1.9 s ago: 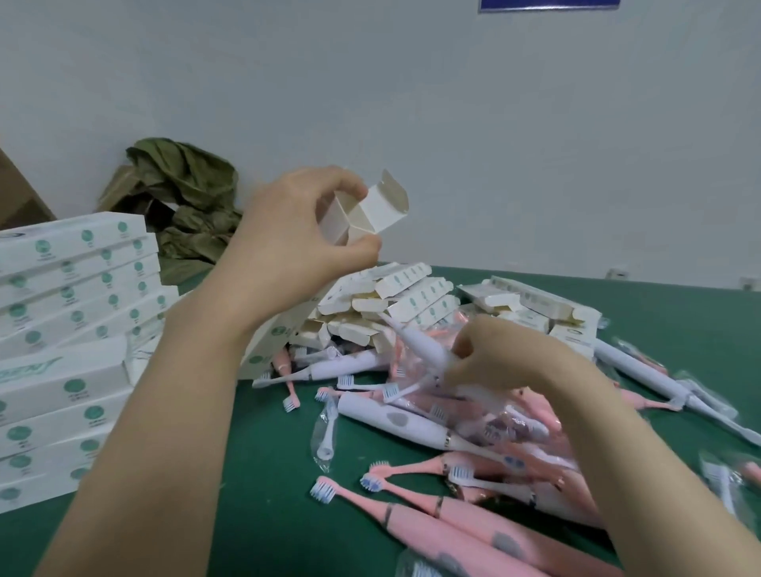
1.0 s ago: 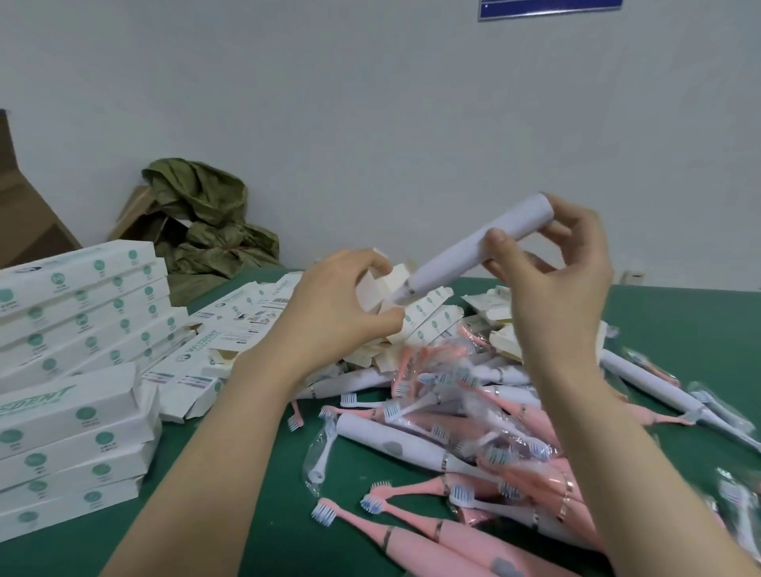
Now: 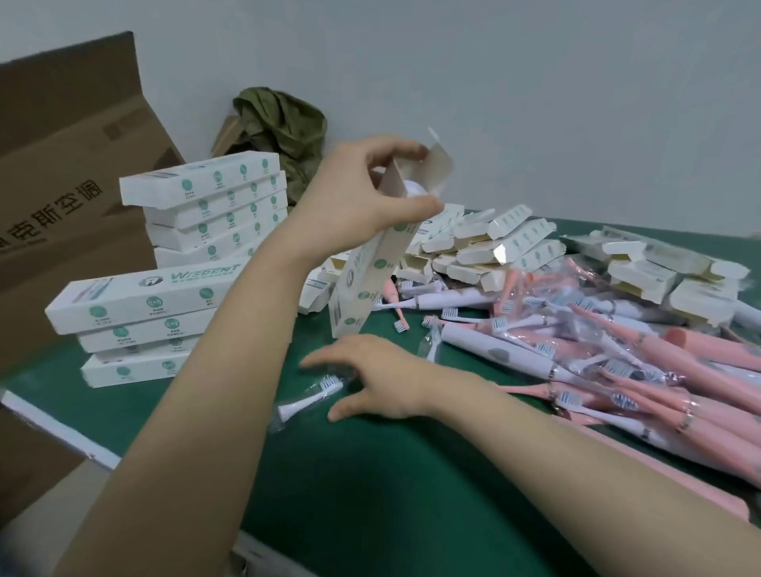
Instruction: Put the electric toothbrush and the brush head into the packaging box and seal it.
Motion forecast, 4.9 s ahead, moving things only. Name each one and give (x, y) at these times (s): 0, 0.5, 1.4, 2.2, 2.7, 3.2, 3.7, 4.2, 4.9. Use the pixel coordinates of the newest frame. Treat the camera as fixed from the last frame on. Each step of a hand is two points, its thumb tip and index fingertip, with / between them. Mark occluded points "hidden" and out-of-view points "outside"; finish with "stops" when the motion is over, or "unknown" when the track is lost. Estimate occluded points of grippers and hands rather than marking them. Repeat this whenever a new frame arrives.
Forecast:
white toothbrush packaging box: (380, 247) (417, 256) (477, 240) (437, 231) (429, 226) (403, 263) (421, 265) (407, 279) (423, 276)
wrapped white brush head: (309, 400) (487, 268) (511, 203) hidden hidden hidden hidden hidden hidden
wrapped white brush head: (432, 341) (432, 341) (432, 341) (432, 341) (441, 324) (461, 215) (497, 204) (485, 216) hidden
left hand: (445, 200)/(433, 148) (474, 249)/(472, 192) (511, 271)/(496, 198) (473, 252)/(446, 178) (466, 245)/(434, 174) (474, 263)/(474, 195) (489, 277)/(466, 200) (484, 289)/(464, 215) (489, 285)/(467, 204)
right hand: (323, 410)/(301, 364) (505, 283)/(508, 296) (508, 205)/(500, 181) (535, 218)/(518, 206) (453, 340)/(460, 345) (442, 243)/(460, 244) (473, 225)/(507, 193) (470, 254)/(464, 247) (485, 238)/(469, 229)

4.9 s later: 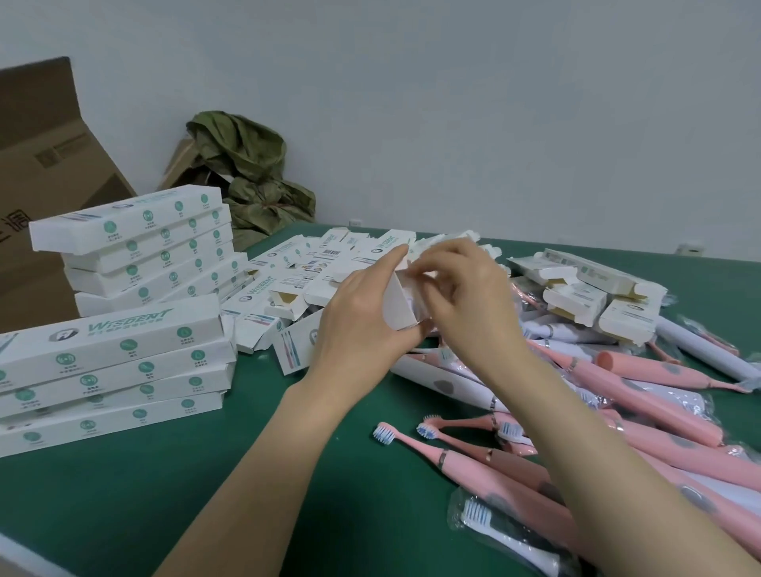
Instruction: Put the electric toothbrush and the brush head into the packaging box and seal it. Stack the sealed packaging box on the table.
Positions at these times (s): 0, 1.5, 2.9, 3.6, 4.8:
white toothbrush packaging box: (357, 319) (387, 288) (150, 293) stops
white toothbrush packaging box: (445, 242) (445, 242) (445, 242) (445, 206) (461, 192)
left hand: (428, 321)/(402, 242) (428, 296)/(408, 238) (410, 270)/(404, 222) (373, 202)/(396, 183) (485, 236)/(471, 181)
right hand: (421, 275)/(406, 266) (424, 263)/(429, 225) (435, 318)/(430, 335) (451, 265)/(467, 205) (476, 197)/(470, 164)

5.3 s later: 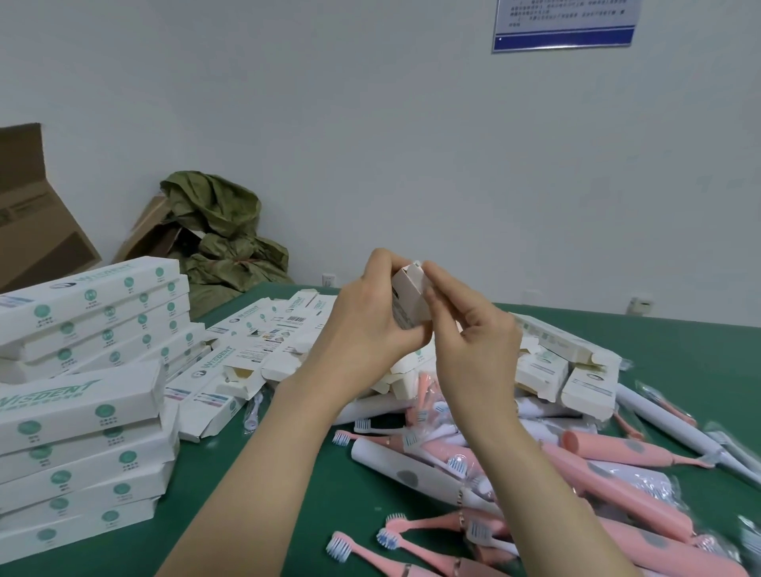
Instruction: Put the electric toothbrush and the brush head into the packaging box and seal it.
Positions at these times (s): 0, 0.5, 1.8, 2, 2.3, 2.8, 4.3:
white toothbrush packaging box: (410, 297) (401, 284) (357, 354) (361, 363) (392, 362) (368, 362) (305, 440)
white electric toothbrush: (414, 478) (414, 478) (414, 478) (414, 478) (414, 478) (414, 478) (433, 322)
left hand: (435, 315)/(414, 276) (428, 301)/(405, 259) (390, 370)/(363, 296) (389, 366)/(410, 320) (400, 298)/(392, 329) (374, 349)/(364, 307) (387, 387)/(374, 334)
right hand: (428, 290)/(421, 258) (409, 298)/(391, 255) (409, 301)/(405, 312) (421, 310)/(415, 323) (413, 324)/(407, 333) (412, 323)/(401, 351) (428, 326)/(492, 275)

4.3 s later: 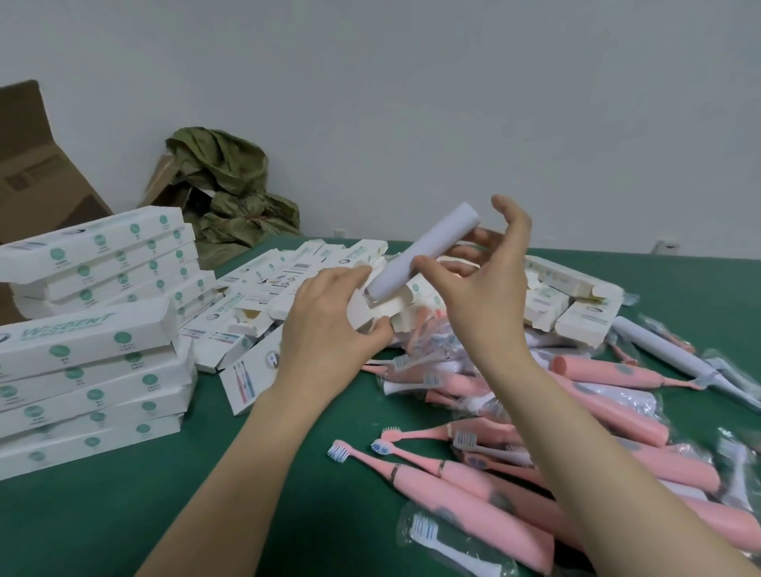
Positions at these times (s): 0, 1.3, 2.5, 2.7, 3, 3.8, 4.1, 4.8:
white toothbrush packaging box: (291, 351) (275, 352) (270, 354) (273, 357) (272, 359) (296, 352) (300, 346) (305, 352)
wrapped white brush head: hidden hidden hidden hidden (466, 360) (373, 307) (390, 276) hidden
left hand: (380, 318)/(367, 268) (359, 329)/(347, 280) (360, 329)/(345, 276) (363, 332)/(350, 280) (365, 335)/(352, 282) (380, 331)/(365, 273) (374, 323)/(357, 268) (381, 332)/(363, 268)
right hand: (416, 255)/(480, 201) (457, 306)/(453, 304) (453, 292)/(459, 313) (475, 323)/(477, 325) (466, 363)/(467, 360) (381, 306)/(365, 305) (386, 275)/(393, 256) (379, 307)/(362, 317)

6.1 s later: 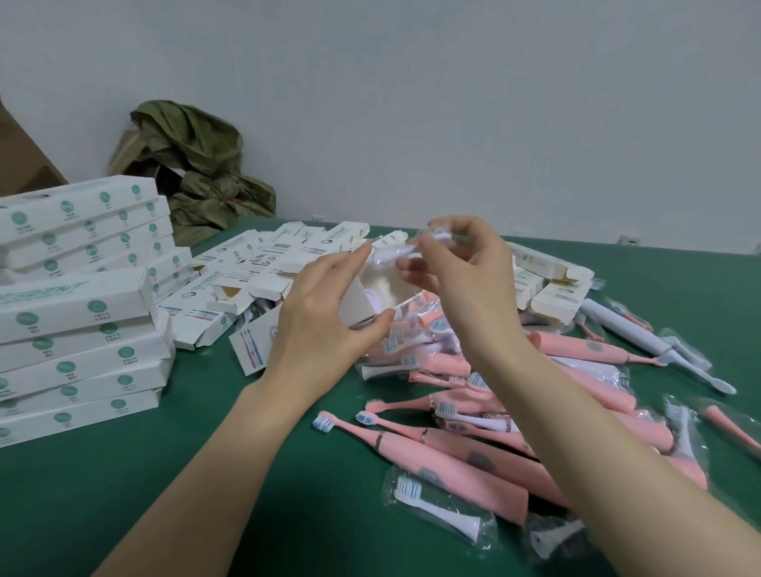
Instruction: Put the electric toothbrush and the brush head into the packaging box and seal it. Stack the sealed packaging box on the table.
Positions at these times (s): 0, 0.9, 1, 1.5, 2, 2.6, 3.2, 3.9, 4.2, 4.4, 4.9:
white toothbrush packaging box: (297, 324) (294, 324) (294, 323) (320, 306) (305, 312) (342, 302) (339, 302) (52, 234) outside outside (80, 253)
left hand: (382, 310)/(363, 242) (374, 321)/(364, 254) (381, 318)/(366, 251) (379, 316)/(364, 236) (374, 289)/(358, 250) (376, 319)/(361, 256) (392, 312)/(370, 249) (150, 279)/(124, 233) (93, 317)/(74, 277) (113, 313)/(100, 271) (190, 247)/(183, 186)
right hand: (422, 238)/(422, 229) (377, 301)/(349, 297) (385, 284)/(364, 269) (394, 274)/(378, 269) (355, 269)/(340, 234) (393, 256)/(384, 228) (392, 271)/(390, 236) (405, 272)/(402, 254) (380, 325)/(373, 338) (378, 323)/(371, 335) (380, 320)/(369, 331)

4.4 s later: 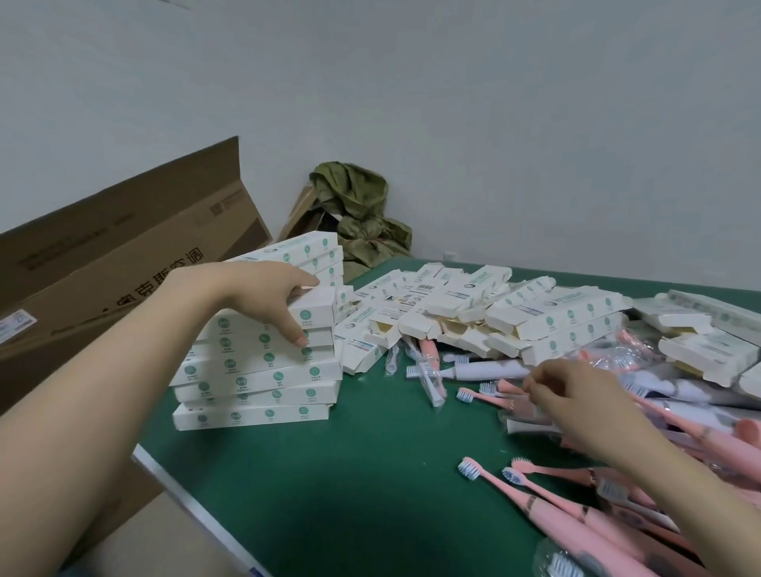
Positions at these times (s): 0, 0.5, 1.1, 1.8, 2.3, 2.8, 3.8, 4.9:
white toothbrush packaging box: (262, 314) (305, 303) stops
white toothbrush packaging box: (554, 310) (554, 310) (559, 309) (548, 253) (568, 253) (561, 241) (552, 253) (555, 282)
left hand: (313, 341)/(306, 307) (370, 294)/(366, 244) (546, 322)/(503, 316) (589, 289)/(581, 210) (632, 293)/(610, 214) (588, 264)/(567, 233) (578, 275)/(566, 224) (599, 303)/(581, 248)
right hand: (528, 378)/(519, 389) (530, 375)/(518, 385) (571, 374)/(555, 372) (543, 281)/(549, 247) (534, 293)/(540, 248) (618, 215)/(590, 198) (572, 250)/(577, 207) (603, 235)/(595, 255)

